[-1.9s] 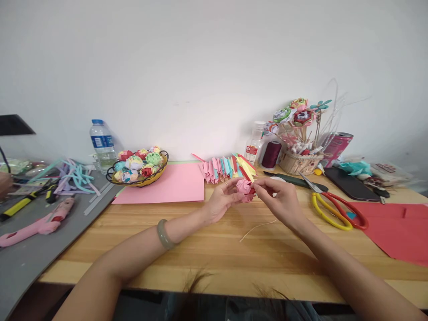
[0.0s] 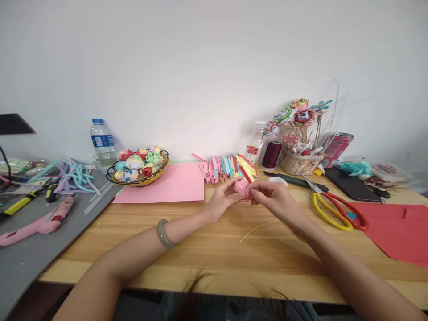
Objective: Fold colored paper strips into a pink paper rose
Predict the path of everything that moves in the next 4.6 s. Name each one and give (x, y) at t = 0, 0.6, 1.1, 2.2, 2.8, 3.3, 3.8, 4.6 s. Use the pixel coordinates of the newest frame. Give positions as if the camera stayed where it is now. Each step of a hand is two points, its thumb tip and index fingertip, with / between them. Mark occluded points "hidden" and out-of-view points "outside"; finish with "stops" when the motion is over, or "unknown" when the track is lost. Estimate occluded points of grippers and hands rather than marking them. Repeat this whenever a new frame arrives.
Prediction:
right hand: (251, 193)/(245, 195) (247, 190)/(246, 196) (245, 195)/(247, 198) (246, 192)/(247, 199) (246, 197)/(250, 203) (245, 192)/(247, 199) (243, 195)/(244, 198) (244, 195)/(245, 199)

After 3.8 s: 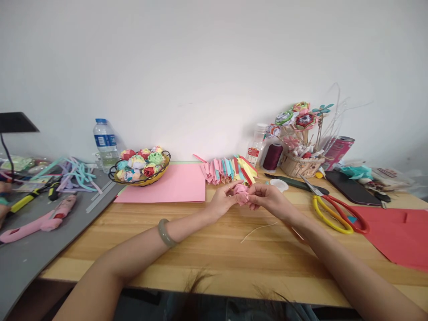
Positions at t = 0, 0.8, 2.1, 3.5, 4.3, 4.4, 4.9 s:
pink paper rose: (242, 194) (242, 196) (242, 196) (242, 194) (241, 193) (242, 192) (240, 186)

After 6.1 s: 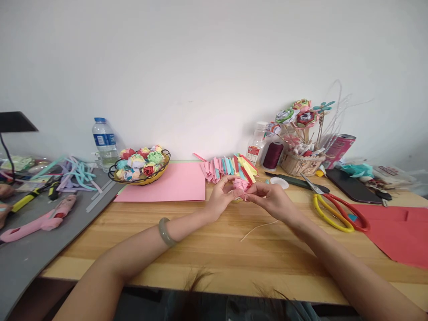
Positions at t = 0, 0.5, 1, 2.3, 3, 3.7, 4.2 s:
left hand: (243, 191)/(241, 179) (244, 193)/(241, 180) (238, 184)/(232, 177) unknown

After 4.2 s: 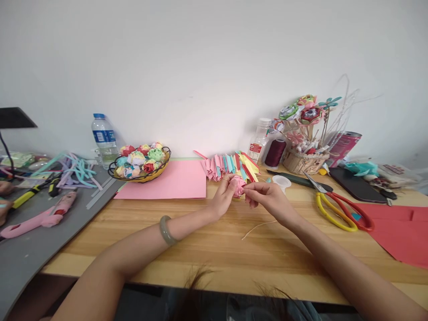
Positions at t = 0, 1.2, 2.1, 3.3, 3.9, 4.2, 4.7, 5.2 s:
left hand: (235, 179)/(240, 179) (242, 184)/(236, 177) (238, 182)/(241, 167) (239, 183)/(241, 168) (242, 187)/(244, 168) (243, 187)/(245, 169) (242, 186)/(243, 168) (240, 185)/(246, 169)

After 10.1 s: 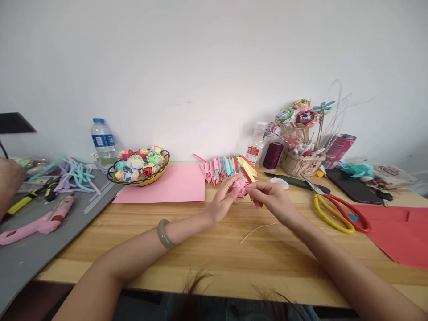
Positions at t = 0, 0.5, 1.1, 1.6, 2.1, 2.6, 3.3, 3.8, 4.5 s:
left hand: (239, 188)/(243, 175) (239, 189)/(243, 175) (238, 188)/(242, 175) (242, 190)/(242, 178) (241, 189)/(237, 176) (241, 190)/(238, 176) (237, 185)/(238, 173) (244, 192)/(240, 171) (229, 178)/(243, 182)
right hand: (246, 188)/(248, 198) (244, 191)/(243, 195) (245, 188)/(247, 199) (248, 191)/(246, 193) (245, 188)/(247, 195) (242, 189)/(245, 195) (244, 188)/(242, 193) (247, 187)/(244, 193) (245, 188)/(241, 182)

